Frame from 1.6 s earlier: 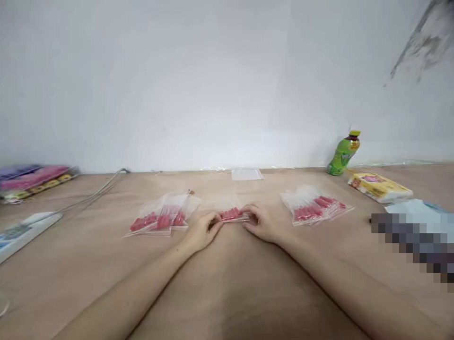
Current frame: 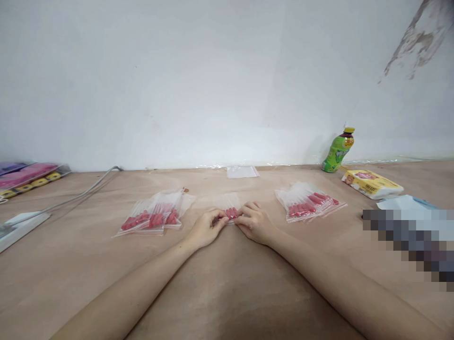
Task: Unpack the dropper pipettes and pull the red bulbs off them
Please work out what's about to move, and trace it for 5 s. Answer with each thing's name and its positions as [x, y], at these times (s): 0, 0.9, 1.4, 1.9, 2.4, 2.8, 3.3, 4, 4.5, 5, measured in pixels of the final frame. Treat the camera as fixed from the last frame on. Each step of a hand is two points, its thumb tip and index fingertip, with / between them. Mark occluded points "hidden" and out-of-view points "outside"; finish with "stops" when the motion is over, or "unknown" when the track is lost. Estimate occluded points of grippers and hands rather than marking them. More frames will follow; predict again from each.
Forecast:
clear zip bag: [228, 208] [222, 212] [226, 216] [225, 221] [226, 223] [226, 224] [226, 220] [220, 214] stops
bunch of red-bulb droppers: hidden hidden hidden hidden hidden hidden [243, 215] [257, 197] [255, 202] [258, 202]
left hand: [228, 217]/[229, 222] [217, 210]/[218, 215] [222, 219]/[225, 207] [226, 232]/[228, 212] [226, 232]/[226, 212] [226, 231]/[227, 214] [223, 229]/[224, 212] [217, 225]/[218, 211] stops
right hand: [238, 220]/[236, 224] [232, 226]/[229, 230] [244, 217]/[241, 217] [239, 216]/[234, 217] [238, 222]/[236, 215] [238, 226]/[238, 221] [244, 214]/[245, 211] [264, 204]/[257, 206] [256, 212]/[252, 211] [265, 201]/[263, 198]

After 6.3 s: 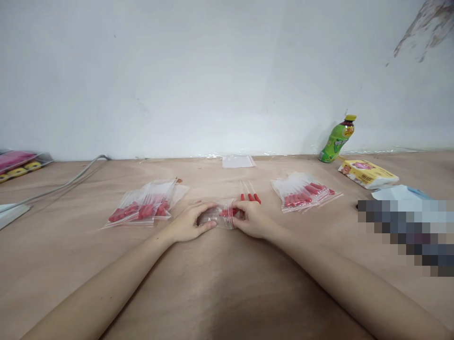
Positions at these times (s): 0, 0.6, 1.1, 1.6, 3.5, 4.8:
clear zip bag: [216, 215] [205, 201] [200, 198] [177, 194] [171, 203] [171, 203]
clear zip bag: [155, 201] [155, 201] [155, 201] [155, 201] [212, 209] [214, 210]
pair of red-bulb droppers: [223, 213] [269, 171] [263, 193] stops
left hand: [216, 223]/[220, 205] [212, 213]/[207, 202] [208, 212]/[213, 200] [190, 202]/[189, 193] unknown
right hand: [232, 218]/[229, 218] [270, 175]/[269, 172] [260, 197]/[261, 195] [262, 199]/[261, 198] [228, 218]/[227, 209] [231, 222]/[231, 223]

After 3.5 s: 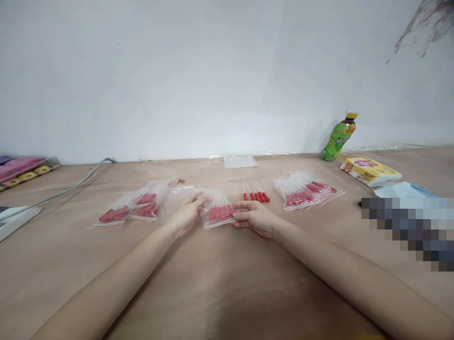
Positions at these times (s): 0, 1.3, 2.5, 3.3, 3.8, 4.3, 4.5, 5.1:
clear zip bag: [216, 208] [218, 209] [227, 233] [225, 231] [220, 233] [213, 229] stops
bunch of red-bulb droppers: hidden hidden hidden [227, 226] [232, 218] [249, 191] [256, 175] [238, 190]
right hand: [231, 217]/[230, 209] [234, 221]/[234, 222] [243, 231]/[242, 227] [233, 237]/[227, 230] [237, 219]/[237, 217] [259, 186]/[255, 187] [261, 175]/[257, 175] [237, 203]/[237, 202]

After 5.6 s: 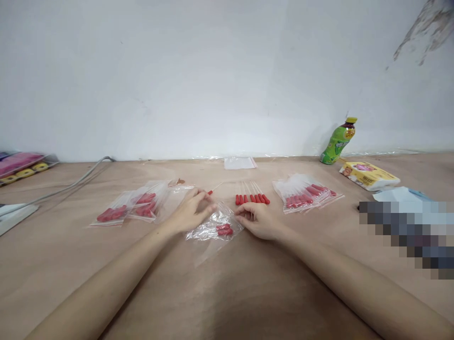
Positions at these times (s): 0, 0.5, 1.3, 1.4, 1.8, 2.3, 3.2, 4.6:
clear zip bag: [214, 228] [213, 233] [218, 232] [219, 232] [221, 227] [220, 229] [214, 233] [178, 209]
red-bulb dropper: [210, 193] [221, 195] [232, 195] stops
pair of red-bulb droppers: [219, 230] [217, 232] [220, 231] [220, 232] [222, 228] [222, 231] [231, 216] [230, 197]
left hand: [215, 209]/[212, 206] [221, 197]/[219, 194] [216, 226]/[215, 216] [215, 230]/[214, 218] [216, 226]/[216, 218] [216, 228]/[215, 221] [210, 239]/[201, 231] [186, 208]/[188, 196]
right hand: [237, 217]/[235, 217] [238, 225]/[233, 227] [237, 226]/[232, 228] [235, 228]/[232, 228] [231, 239]/[226, 229] [231, 239]/[232, 234] [240, 219]/[231, 212] [233, 201]/[229, 201]

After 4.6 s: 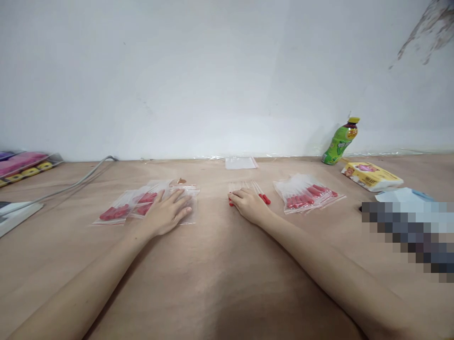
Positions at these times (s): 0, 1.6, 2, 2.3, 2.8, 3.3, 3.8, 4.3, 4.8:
clear zip bag: [148, 195] [153, 193] [155, 193] [152, 195] [149, 165] [235, 223] [240, 233] [200, 199] [209, 202]
left hand: [187, 207]/[189, 196] [160, 195]/[151, 189] [157, 196]/[151, 203] [155, 196]/[146, 204] [119, 164]/[113, 159] [216, 213]/[208, 215] [221, 232]/[219, 224] [191, 186]/[189, 192] [215, 212]/[215, 213]
right hand: [233, 201]/[230, 201] [229, 205]/[222, 204] [241, 227]/[234, 227] [242, 225]/[237, 227] [242, 218]/[237, 218] [263, 202]/[239, 205] [247, 226]/[252, 212] [242, 225]/[238, 210] [240, 223]/[236, 218]

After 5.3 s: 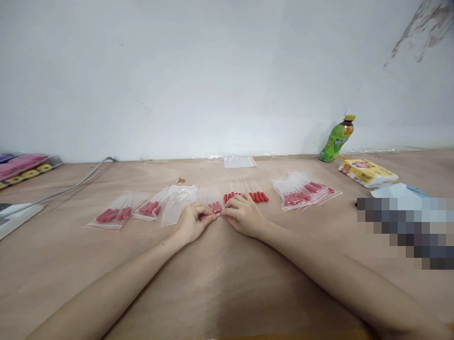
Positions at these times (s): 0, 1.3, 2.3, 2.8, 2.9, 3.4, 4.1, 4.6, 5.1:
clear zip bag: [211, 202] [211, 203] [220, 221] [228, 231] stops
left hand: [217, 215]/[215, 217] [218, 213]/[219, 215] [202, 201]/[205, 199] [220, 240]/[222, 227] [220, 245]/[220, 232] [218, 231]/[212, 229] [219, 228]/[216, 229] [218, 227]/[215, 228] [220, 233]/[223, 222]
right hand: [225, 213]/[221, 215] [223, 212]/[221, 214] [237, 220]/[245, 222] [247, 221]/[238, 217] [248, 223]/[236, 217] [242, 234]/[237, 218] [248, 240]/[232, 219] [243, 242]/[233, 225] [245, 238]/[238, 226]

